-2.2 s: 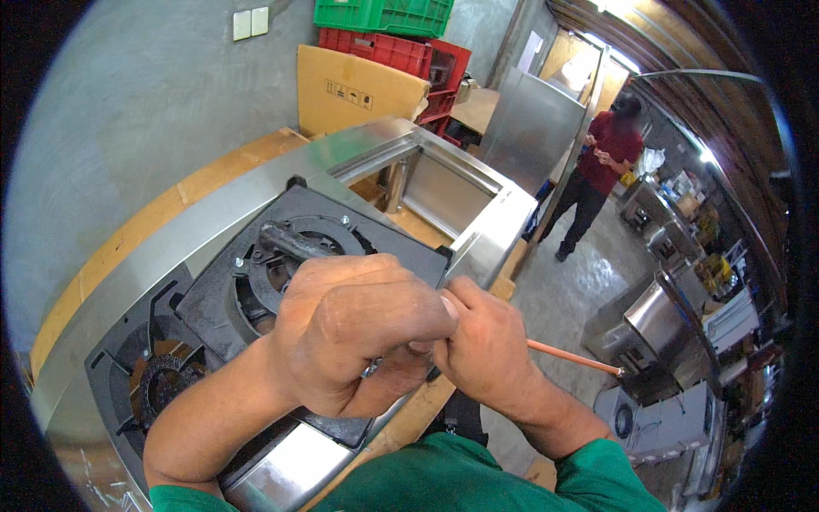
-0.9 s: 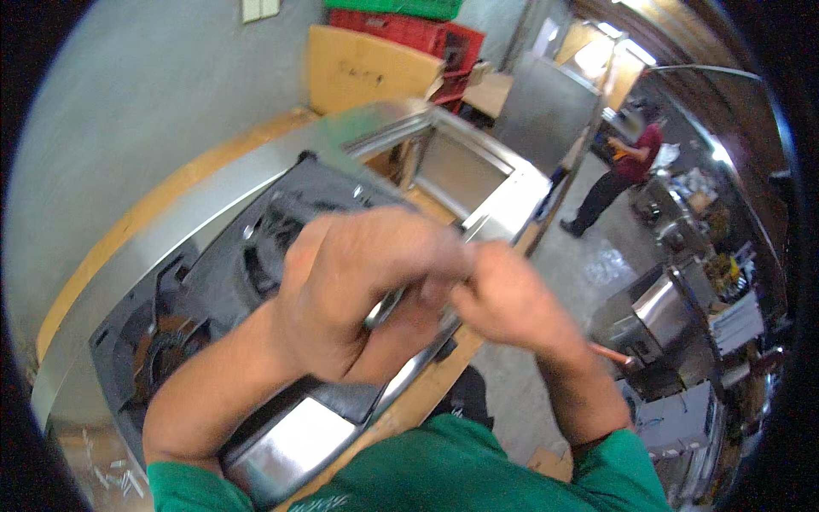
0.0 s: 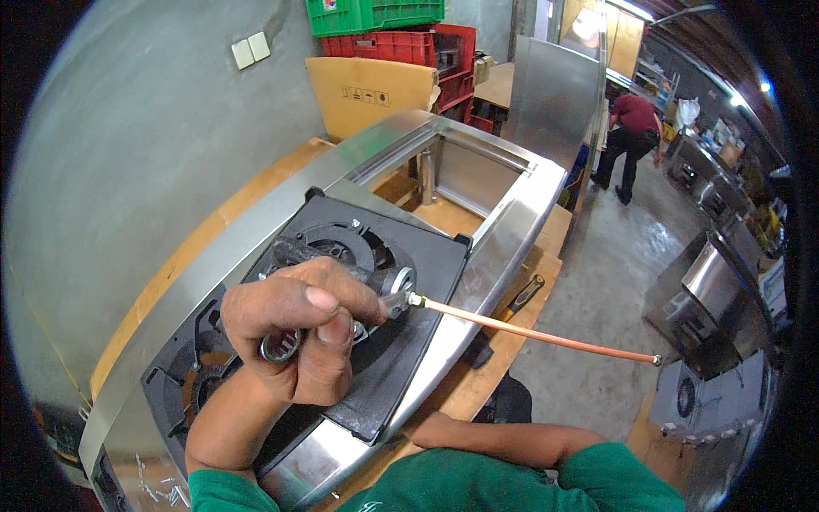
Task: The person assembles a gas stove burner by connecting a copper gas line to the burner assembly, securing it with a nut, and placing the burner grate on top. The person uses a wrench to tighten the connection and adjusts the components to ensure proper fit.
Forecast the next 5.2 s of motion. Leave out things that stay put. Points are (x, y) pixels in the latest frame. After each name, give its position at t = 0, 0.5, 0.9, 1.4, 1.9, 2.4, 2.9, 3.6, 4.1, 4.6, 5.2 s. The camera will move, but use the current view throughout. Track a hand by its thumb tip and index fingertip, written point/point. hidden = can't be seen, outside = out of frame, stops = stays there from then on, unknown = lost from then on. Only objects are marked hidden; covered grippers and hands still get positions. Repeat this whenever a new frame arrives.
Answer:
large steel combination wrench: (335, 325) (315, 353) (330, 346) (348, 342) (351, 344) (354, 345) (352, 347) (368, 359) (371, 342) (373, 322) (373, 336)
small steel wrench: (503, 400) (536, 361) (667, 314) (437, 421) (418, 415) hidden hidden hidden (454, 361) (473, 300) (457, 195)
left hand: (344, 320)/(334, 298) (376, 333)/(370, 311) (381, 324)/(371, 309) (390, 325)/(383, 305) (392, 326)/(384, 305) (393, 324)/(388, 306) (392, 325)/(386, 311) (403, 342)/(393, 330) (402, 330)/(386, 326) (399, 316)/(382, 301) (400, 318)/(385, 308)
right hand: (406, 435)/(403, 429) (532, 366)/(531, 362) (617, 331)/(610, 299) (444, 400)/(441, 384) (429, 392)/(426, 379) (434, 381)/(434, 370) (437, 379)/(440, 367) (425, 376)/(415, 368) (442, 359)/(418, 344) (440, 313)/(432, 300) (443, 211)/(435, 191)

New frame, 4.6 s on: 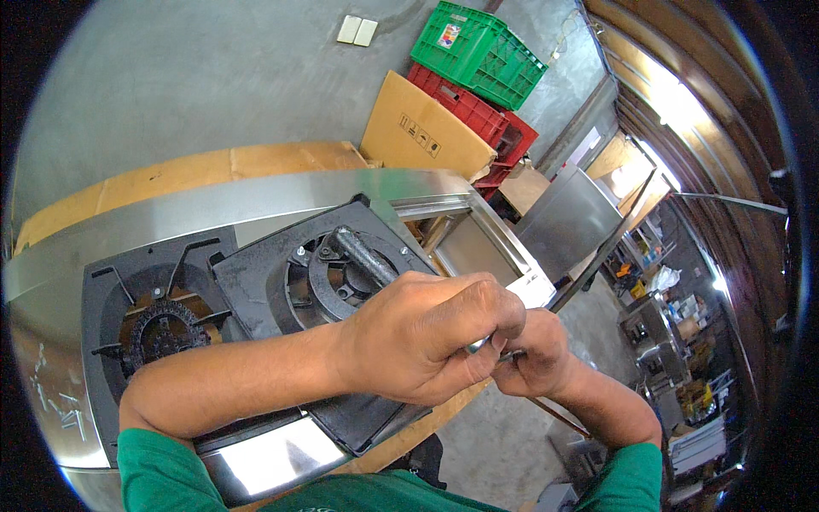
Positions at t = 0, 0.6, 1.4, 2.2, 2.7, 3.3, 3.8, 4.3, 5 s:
large steel combination wrench: (476, 344) (465, 355) (457, 358) (452, 388) (441, 347) (446, 345) (447, 341) (449, 349) (443, 349)
small steel wrench: (511, 356) (503, 272) hidden hidden hidden hidden hidden hidden hidden
left hand: (497, 346)/(502, 331) (485, 349)/(503, 337) (482, 349)/(494, 336) (482, 371)/(474, 366) (475, 340)/(475, 338) (476, 337)/(479, 337) (476, 338)/(483, 332) (473, 344)/(487, 337) (472, 346)/(479, 344)
right hand: (473, 357)/(484, 345) (487, 279)/(485, 260) (457, 355)/(485, 325) (453, 350)/(468, 346) (469, 341)/(492, 323) (477, 346)/(492, 333) (463, 362)/(476, 346) (461, 340)/(455, 332) (448, 363)/(461, 350)

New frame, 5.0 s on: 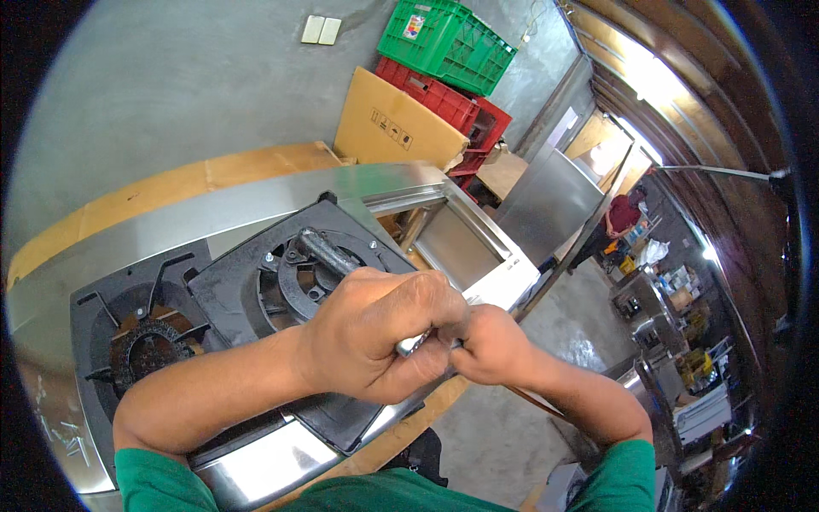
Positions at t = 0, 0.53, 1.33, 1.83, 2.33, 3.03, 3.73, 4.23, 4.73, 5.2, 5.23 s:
large steel combination wrench: (412, 343) (421, 334) (425, 349) (448, 356) (452, 354) (429, 346) (419, 333) (428, 359) (419, 350) stops
small steel wrench: hidden (498, 302) hidden hidden hidden hidden hidden (455, 284) (459, 294) (462, 302) (463, 303)
left hand: (443, 338)/(448, 335) (450, 333)/(456, 321) (458, 344)/(474, 333) (462, 350)/(488, 330) (463, 347)/(495, 327) (453, 341)/(470, 326) (449, 344)/(465, 327) (460, 363)/(472, 339) (455, 352)/(465, 332) stops
right hand: (431, 353)/(444, 339) (480, 329)/(479, 306) (452, 330)/(448, 328) (463, 324)/(461, 313) (456, 322)/(454, 311) (463, 320)/(468, 312) (451, 339)/(457, 329) (456, 311)/(456, 296) (451, 359)/(457, 343) (435, 327)/(431, 322) (439, 324)/(437, 316)

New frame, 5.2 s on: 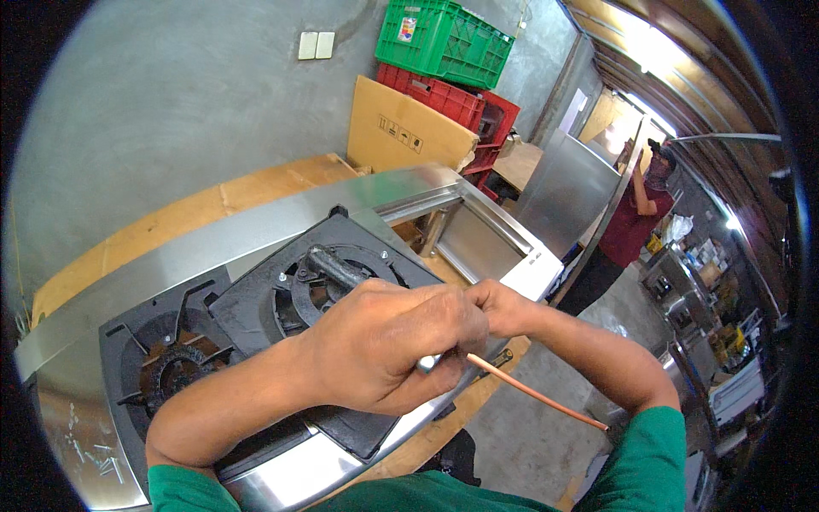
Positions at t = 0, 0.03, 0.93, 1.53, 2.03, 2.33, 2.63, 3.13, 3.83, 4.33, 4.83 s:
large steel combination wrench: (427, 362) (427, 368) (429, 359) (423, 367) (422, 353) (427, 348) (430, 368) (416, 363) (410, 372) (409, 363) (400, 364)
small steel wrench: (477, 309) (477, 310) (476, 307) (475, 306) hidden hidden hidden hidden hidden (465, 315) (458, 325)
left hand: (459, 364)/(468, 345) (460, 367)/(469, 347) (458, 359)/(471, 339) (457, 370)/(464, 351) (453, 353)/(463, 340) (455, 353)/(465, 340) (457, 373)/(467, 354) (448, 362)/(461, 348) (455, 367)/(453, 348) (445, 358)/(448, 351) (442, 364)/(443, 351)
right hand: (450, 336)/(447, 331) (454, 333)/(452, 325) (467, 366)/(477, 355) (457, 332)/(452, 325) (472, 330)/(474, 321) (465, 322)/(466, 312) (451, 333)/(446, 327) (473, 324)/(478, 314) (457, 332)/(459, 315) (468, 320)/(471, 305) (466, 337)/(471, 314)

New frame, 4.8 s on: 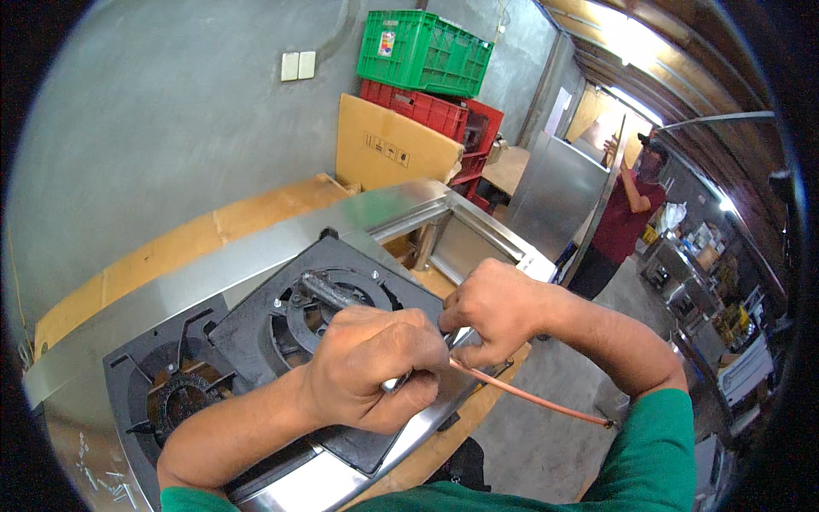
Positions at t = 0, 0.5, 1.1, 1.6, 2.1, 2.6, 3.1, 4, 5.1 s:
large steel combination wrench: (394, 383) (402, 382) (392, 378) (405, 409) (405, 411) (399, 403) (407, 424) stops
small steel wrench: (454, 338) (455, 324) (446, 337) (440, 335) (455, 326) (439, 345) stops
left hand: (435, 380)/(434, 368) (436, 371)/(439, 365) (425, 364)/(433, 361) (438, 411)/(433, 399) (428, 411)/(425, 395) (433, 418)/(425, 398) (441, 435)/(428, 414) (424, 420)/(415, 408) (423, 421)/(411, 409)
right hand: (462, 349)/(466, 327) (452, 339)/(451, 323) (460, 331)/(464, 316) (452, 336)/(452, 319) (451, 316)/(467, 302) (451, 319)/(456, 312) (438, 343)/(437, 329) (445, 318)/(453, 313) (453, 321)/(458, 315)

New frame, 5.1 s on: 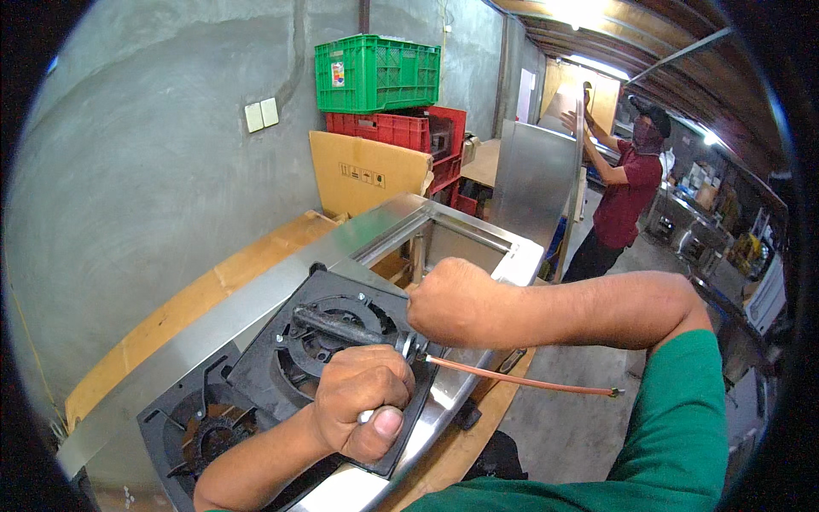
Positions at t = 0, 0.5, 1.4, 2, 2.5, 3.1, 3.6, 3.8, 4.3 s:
large steel combination wrench: (369, 413) (370, 425) (368, 417) (372, 434) (410, 383) outside (448, 487) stops
small steel wrench: (421, 351) (418, 352) (419, 349) (419, 353) (438, 299) (519, 395) (442, 447) (450, 448) (450, 448)
left hand: (400, 415)/(393, 408) (410, 429)/(396, 423) (398, 419)/(388, 415) (409, 440)/(388, 434) (409, 400)/(375, 398) outside (436, 463)/(419, 445) (379, 380)/(383, 331) (374, 371)/(375, 330)
right hand: (438, 325)/(443, 318) (431, 328)/(436, 320) (432, 325)/(437, 320) (430, 332)/(435, 322) (450, 296)/(441, 284) (516, 401)/(512, 389) (456, 448)/(438, 437) (477, 413)/(463, 401) (505, 408)/(494, 404)

